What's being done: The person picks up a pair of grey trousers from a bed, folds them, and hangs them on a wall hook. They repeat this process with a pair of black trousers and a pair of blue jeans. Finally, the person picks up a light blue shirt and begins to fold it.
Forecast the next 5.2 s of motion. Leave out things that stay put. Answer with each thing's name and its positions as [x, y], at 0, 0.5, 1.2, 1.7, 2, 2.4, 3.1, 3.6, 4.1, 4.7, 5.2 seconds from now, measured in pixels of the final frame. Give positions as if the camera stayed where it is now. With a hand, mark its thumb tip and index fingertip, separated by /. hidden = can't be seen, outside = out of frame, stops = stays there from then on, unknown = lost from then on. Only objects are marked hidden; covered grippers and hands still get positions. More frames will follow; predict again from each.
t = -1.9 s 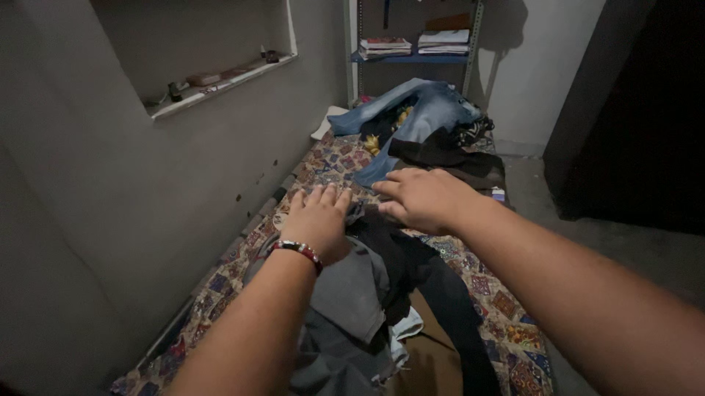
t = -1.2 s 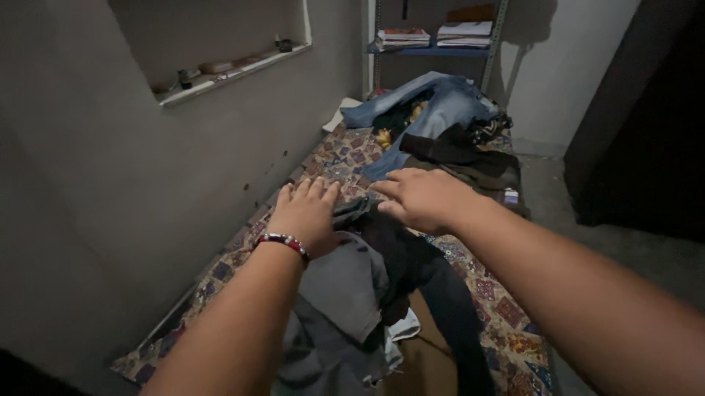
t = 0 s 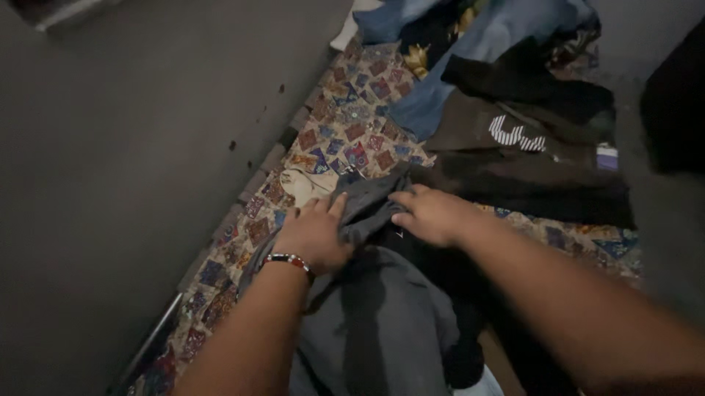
grey jeans: [369, 291] [369, 267] [357, 256] [359, 319] outside hidden hidden hidden hidden hidden outside
left hand: [354, 244]/[339, 192] [341, 248]/[328, 202] [329, 231]/[314, 181] [385, 170]/[389, 94] [609, 26]/outside unknown
right hand: [394, 217]/[392, 193] [383, 218]/[398, 198] [372, 203]/[390, 149] [465, 164]/[405, 160] outside unknown

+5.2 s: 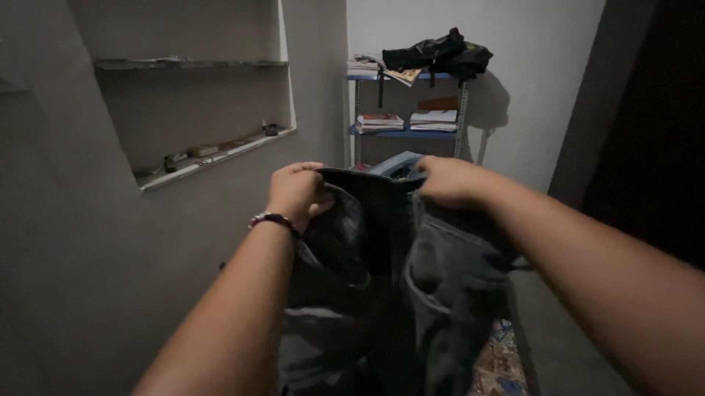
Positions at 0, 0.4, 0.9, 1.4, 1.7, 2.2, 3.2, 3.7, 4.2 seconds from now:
grey jeans: [391, 291] [348, 266] [360, 155] [363, 139] [382, 153] [439, 142] [386, 216] [374, 183] [367, 276]
left hand: [316, 179]/[323, 168] [332, 125]/[333, 104] outside outside outside outside [267, 120]/[269, 112] [270, 83]/[277, 75] [300, 186]/[307, 174]
right hand: [424, 192]/[424, 166] [340, 154]/[355, 146] outside outside outside outside [488, 131]/[462, 120] [488, 64]/[462, 36] [429, 204]/[422, 181]

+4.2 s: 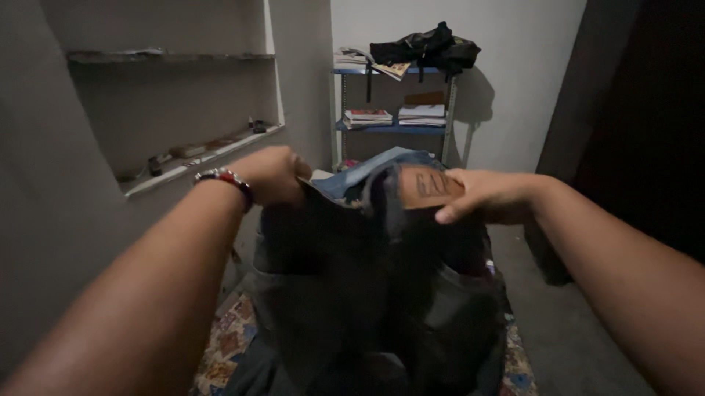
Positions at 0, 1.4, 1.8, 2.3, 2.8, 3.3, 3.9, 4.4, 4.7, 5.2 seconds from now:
grey jeans: [374, 297] [418, 60] [391, 147] [380, 236] [331, 278] [255, 234] hidden hidden hidden hidden
left hand: [300, 200]/[307, 185] outside outside [347, 114]/[344, 100] [345, 128]/[342, 108] outside unknown
right hand: [442, 222]/[429, 192] [514, 18]/[511, 8] outside [437, 28]/[456, 68] [352, 161]/[356, 145] outside unknown

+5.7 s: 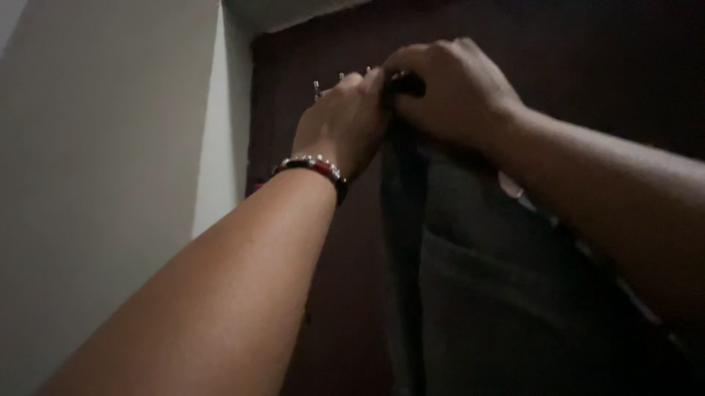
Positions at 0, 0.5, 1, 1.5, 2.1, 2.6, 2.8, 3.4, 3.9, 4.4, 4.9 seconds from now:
grey jeans: [485, 275] [487, 247] [506, 227] [494, 213] [492, 200] [502, 196] [500, 199] [488, 226] [478, 238] [437, 252] [437, 252]
left hand: [381, 83]/[379, 88] [390, 59]/[381, 48] [402, 36]/[407, 34] [404, 21]/[397, 29] [376, 15]/[383, 1] [378, 49]/[389, 25] [373, 60]/[388, 53] [366, 79]/[374, 69] [373, 149]/[374, 99] [389, 102]/[389, 84] [654, 188]/[612, 105]
right hand: [399, 89]/[389, 67] [405, 33]/[389, 24] [407, 26]/[399, 11] [400, 27]/[389, 27] [413, 12]/[400, 13] [397, 4]/[384, 9] [383, 12]/[380, 20] [386, 66]/[388, 60] [413, 151]/[422, 133] [444, 142]/[447, 107] [660, 174]/[657, 107]

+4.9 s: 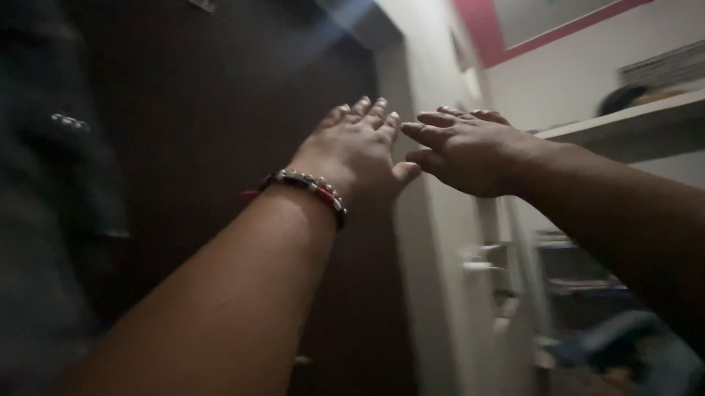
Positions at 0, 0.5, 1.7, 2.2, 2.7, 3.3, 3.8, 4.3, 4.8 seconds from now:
left hand: [414, 165]/[391, 109] [596, 321]/[564, 262] outside outside outside outside outside outside outside
right hand: [411, 160]/[405, 121] [670, 292]/[633, 248] outside outside outside outside outside outside outside

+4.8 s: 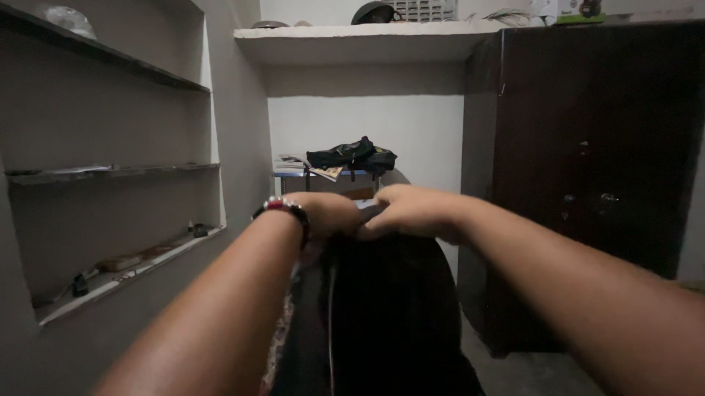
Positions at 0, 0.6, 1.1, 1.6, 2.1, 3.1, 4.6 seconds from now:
black trousers with white piping: [380, 314] [327, 308] outside hidden hidden hidden hidden
left hand: [363, 219]/[349, 238] [288, 203]/[280, 209] outside unknown
right hand: [366, 237]/[367, 227] [361, 205]/[346, 185] [40, 231]/[32, 163] unknown

